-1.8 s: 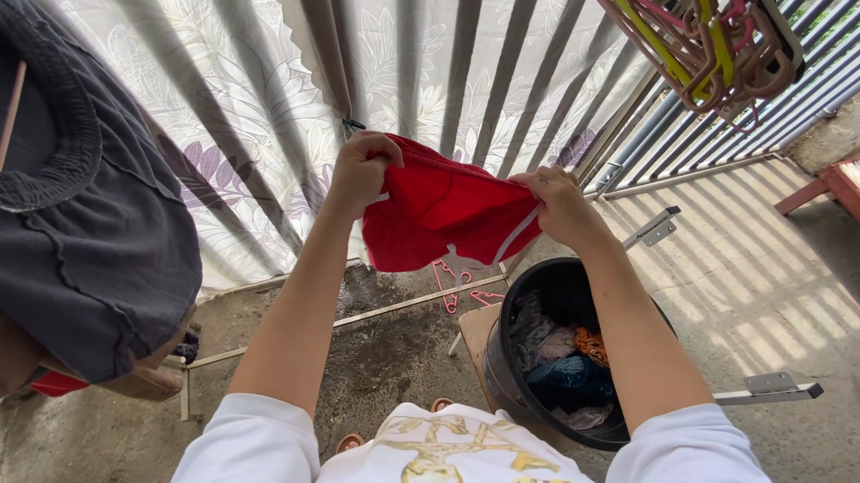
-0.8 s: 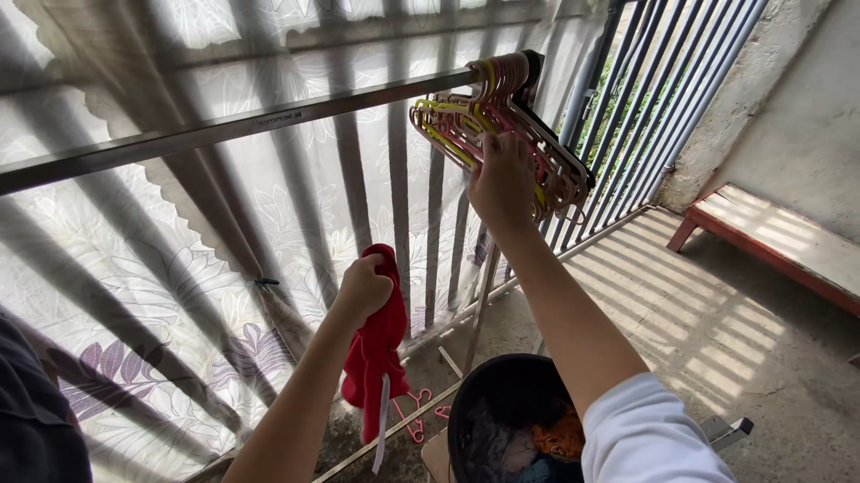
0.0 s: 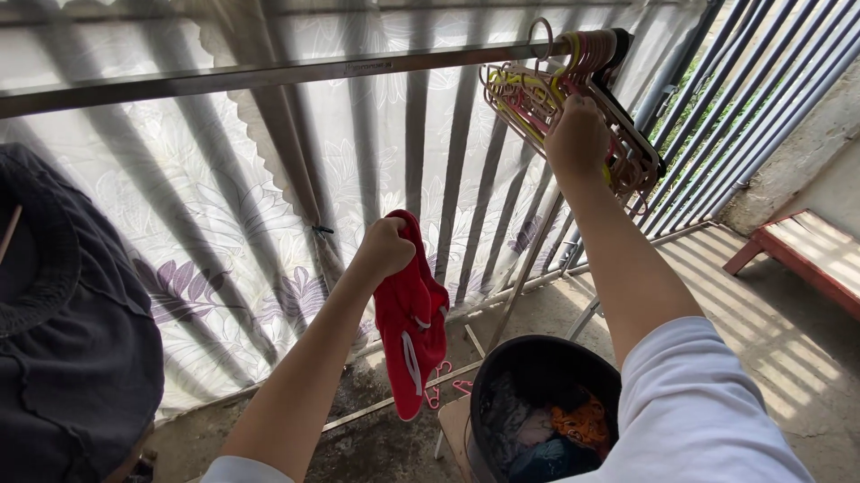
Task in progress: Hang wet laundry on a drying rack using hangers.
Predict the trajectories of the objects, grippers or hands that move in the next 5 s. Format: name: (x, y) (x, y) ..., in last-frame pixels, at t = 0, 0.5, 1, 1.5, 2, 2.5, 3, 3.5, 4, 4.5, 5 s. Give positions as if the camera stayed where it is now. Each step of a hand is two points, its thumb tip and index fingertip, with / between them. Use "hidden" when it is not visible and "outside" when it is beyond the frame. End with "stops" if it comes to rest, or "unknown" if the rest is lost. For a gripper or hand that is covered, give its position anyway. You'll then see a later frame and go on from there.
red shorts with white trim: (408, 311) (368, 301) (324, 339) (300, 340) (341, 378) (349, 356) (311, 355) (195, 310) (155, 317) (155, 304) (155, 304)
pinkish-brown plastic hanger: (544, 105) (418, 194) (345, 205) (290, 298) (304, 332) (303, 310) (246, 279) (59, 187) (7, 196) (65, 206) (65, 206)
left hand: (397, 249)/(408, 229) (361, 236)/(367, 220) (308, 259)/(319, 243) (185, 354)/(194, 326) (222, 323)/(233, 304) (277, 327)/(280, 317) (232, 263)/(225, 242) (93, 242)/(93, 228) (91, 272)/(54, 259) (327, 306)/(334, 288) (496, 364)/(496, 365)
right hand: (562, 113)/(568, 110) (447, 243)/(448, 241) (356, 288)/(357, 283) (381, 283)/(376, 282) (374, 309)/(372, 309) (368, 289)/(389, 290) (320, 266)/(317, 282) (106, 204)/(104, 217) (64, 202)/(64, 228) (343, 275)/(333, 275) (508, 372)/(506, 364)

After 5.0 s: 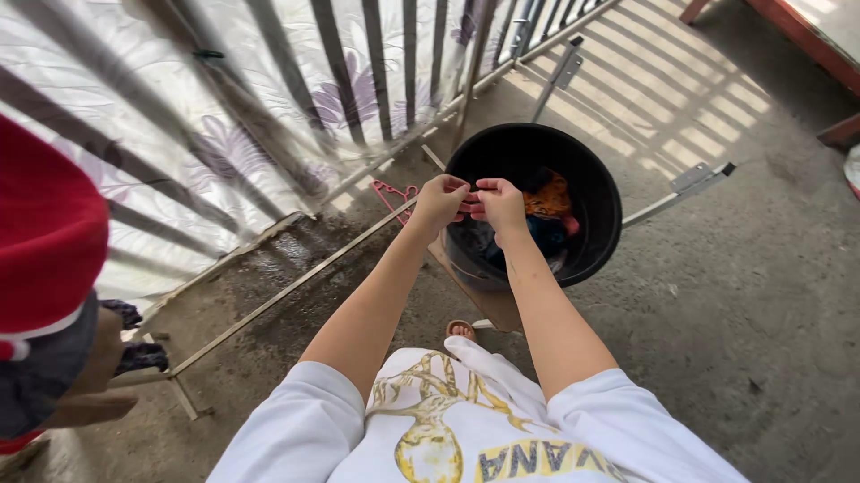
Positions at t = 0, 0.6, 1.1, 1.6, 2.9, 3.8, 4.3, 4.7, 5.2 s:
dark teal shorts: (542, 236) (512, 248) (528, 214) (523, 240) (488, 101) (376, 109) (329, 132) (276, 191) (230, 194)
left hand: (467, 185)/(466, 187) (467, 225)/(463, 218) (488, 227)/(485, 208) (528, 207)/(496, 201) (402, 51)/outside (332, 38)/outside (292, 55)/(275, 33) (194, 91)/(172, 70) (133, 225)/(123, 227)
right hand: (480, 190)/(477, 183) (524, 240)/(518, 232) (534, 170)/(564, 196) (570, 233)/(553, 226) (503, 68)/(490, 53) outside outside (283, 116)/(284, 111) (295, 57)/(294, 54)

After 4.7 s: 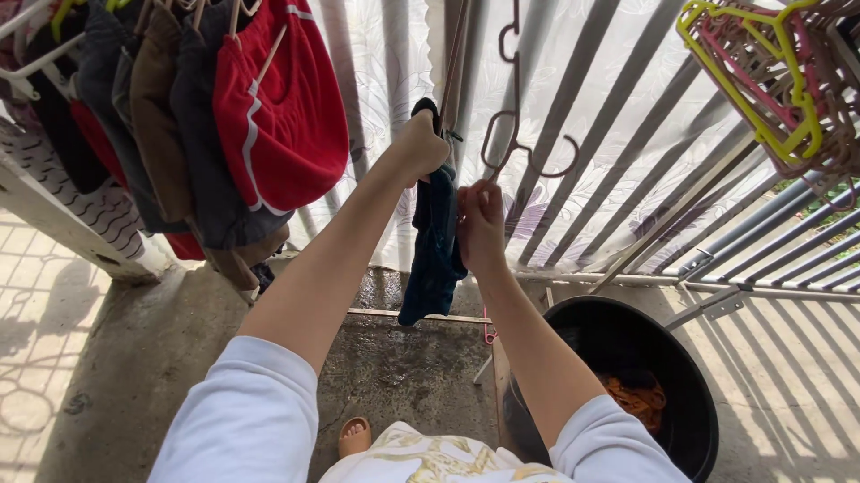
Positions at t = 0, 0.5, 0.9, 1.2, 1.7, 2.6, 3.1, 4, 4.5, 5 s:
dark teal shorts: (433, 228) (413, 211) (429, 228) (428, 242) (432, 246) (350, 137) (312, 140) (316, 208) stops
pinkish-brown plastic hanger: (494, 94) (458, 94) (425, 166) (427, 178) (433, 173) outside outside hidden hidden hidden
navy shorts: hidden hidden hidden hidden hidden hidden hidden (590, 364) (590, 364) (572, 363)
left hand: (436, 147)/(434, 130) (336, 187)/(329, 184) (339, 167)/(324, 164) (382, 148)/(347, 153) (401, 167)/(407, 170) (303, 48)/(309, 41) (291, 81)/(270, 59) (519, 329)/(537, 328) (514, 373)/(522, 369) (516, 363)/(523, 348)
right hand: (469, 192)/(472, 190) (504, 166)/(505, 164) (507, 194)/(496, 184) (489, 195)/(484, 188) (498, 214)/(516, 197) (329, 19)/(322, 32) (280, 28)/(277, 43) (563, 352)/(559, 345) (578, 401)/(620, 372) (577, 365)/(577, 359)

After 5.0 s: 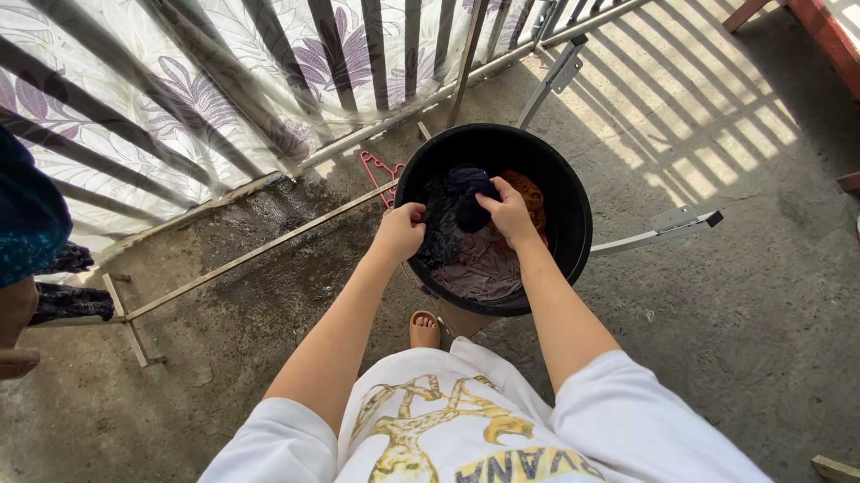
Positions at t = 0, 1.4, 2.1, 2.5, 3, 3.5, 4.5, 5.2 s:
navy shorts: (469, 197) (501, 180) (512, 153) (456, 87) (280, 90) (268, 121) (211, 138) (231, 127)
yellow plastic hanger: outside outside outside outside outside outside outside (145, 35)
left hand: (421, 225)/(421, 206) (465, 111)/(448, 112) (442, 124)/(466, 114) (356, 70)/outside (209, 14)/outside (216, 39)/outside (155, 39)/outside (65, 139)/(44, 102)
right hand: (476, 194)/(475, 187) (604, 115)/(602, 91) (620, 79)/(620, 81) outside outside outside outside (311, 8)/(317, 6)

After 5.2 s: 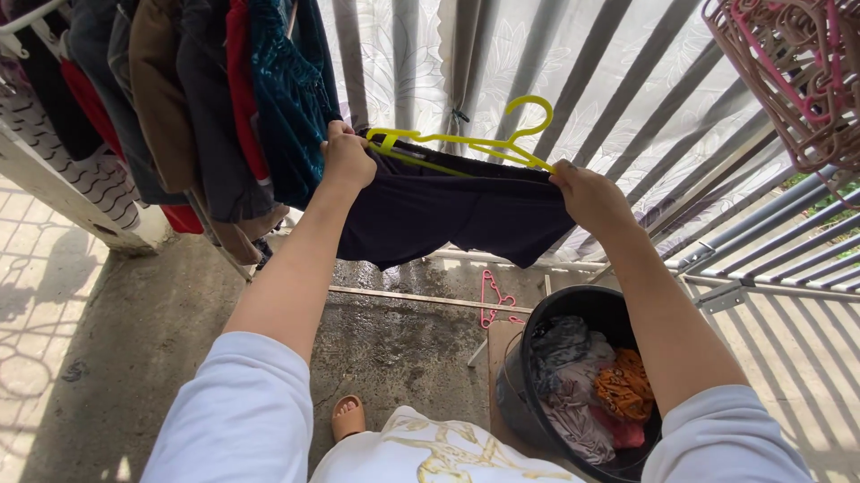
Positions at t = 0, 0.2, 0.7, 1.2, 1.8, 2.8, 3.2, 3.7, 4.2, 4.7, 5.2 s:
navy shorts: (450, 208) (461, 213) (457, 247) (462, 205) (343, 113) (334, 135) stops
yellow plastic hanger: (464, 148) (503, 177) (488, 160) (484, 140) outside (319, 5) stops
orange patterned garment: (623, 385) (623, 385) (623, 385) (623, 385) (623, 385) (623, 385) (623, 385) (646, 390) (625, 370) (643, 359) (639, 339)
left hand: (362, 164)/(368, 142) (368, 153)/(377, 133) (441, 166)/(441, 162) (433, 136)/(428, 134) (371, 79)/(370, 63) (450, 148)/(467, 141) (554, 314)/(571, 316) (552, 375)/(561, 359) (560, 363)/(563, 353) (576, 357)/(581, 312) (622, 310)/(613, 299)
right hand: (556, 177)/(558, 176) (551, 193)/(550, 184) (548, 177)/(554, 173) (543, 185)/(549, 181) (371, 37)/(372, 47) (463, 143)/(453, 132) (590, 331)/(584, 325) (597, 421)/(619, 381) (645, 376)/(632, 368) (680, 361)/(663, 343) (675, 319)/(642, 304)

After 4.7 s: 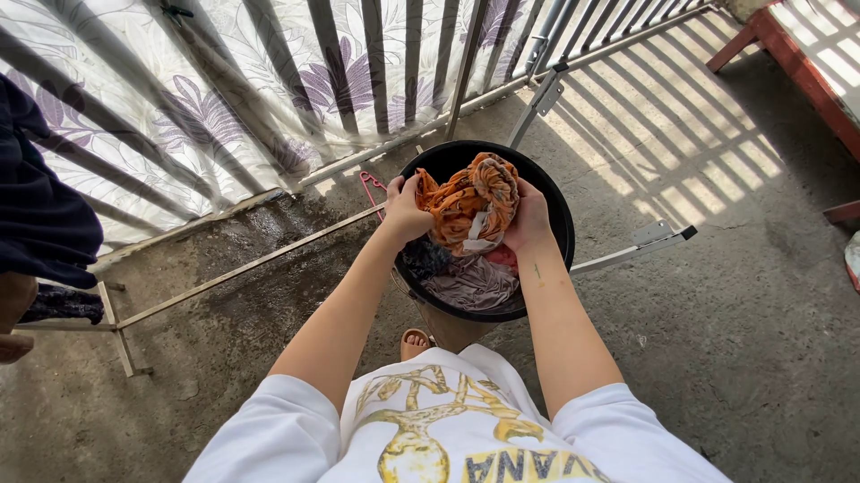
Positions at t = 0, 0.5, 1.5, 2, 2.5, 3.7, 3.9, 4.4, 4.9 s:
orange patterned garment: (468, 203) (432, 196) (109, 195) (178, 202) (124, 182) (173, 170) (106, 226) (47, 151) (13, 183)
left hand: (434, 225)/(420, 177) (438, 158)/(429, 149) (26, 158)/(20, 158) (49, 151)/(92, 138) (7, 110)/(25, 116) (244, 170)/(229, 146) (227, 173)/(179, 102) (93, 133)/(128, 129) (153, 135)/(118, 87)
right hand: (514, 174)/(492, 166) (479, 141)/(447, 142) (268, 79)/(264, 79) (325, 66)/(324, 83) (319, 110)/(298, 76) (299, 84)/(299, 70) (327, 205)/(340, 145) (194, 124)/(170, 109) (212, 102)/(169, 140)

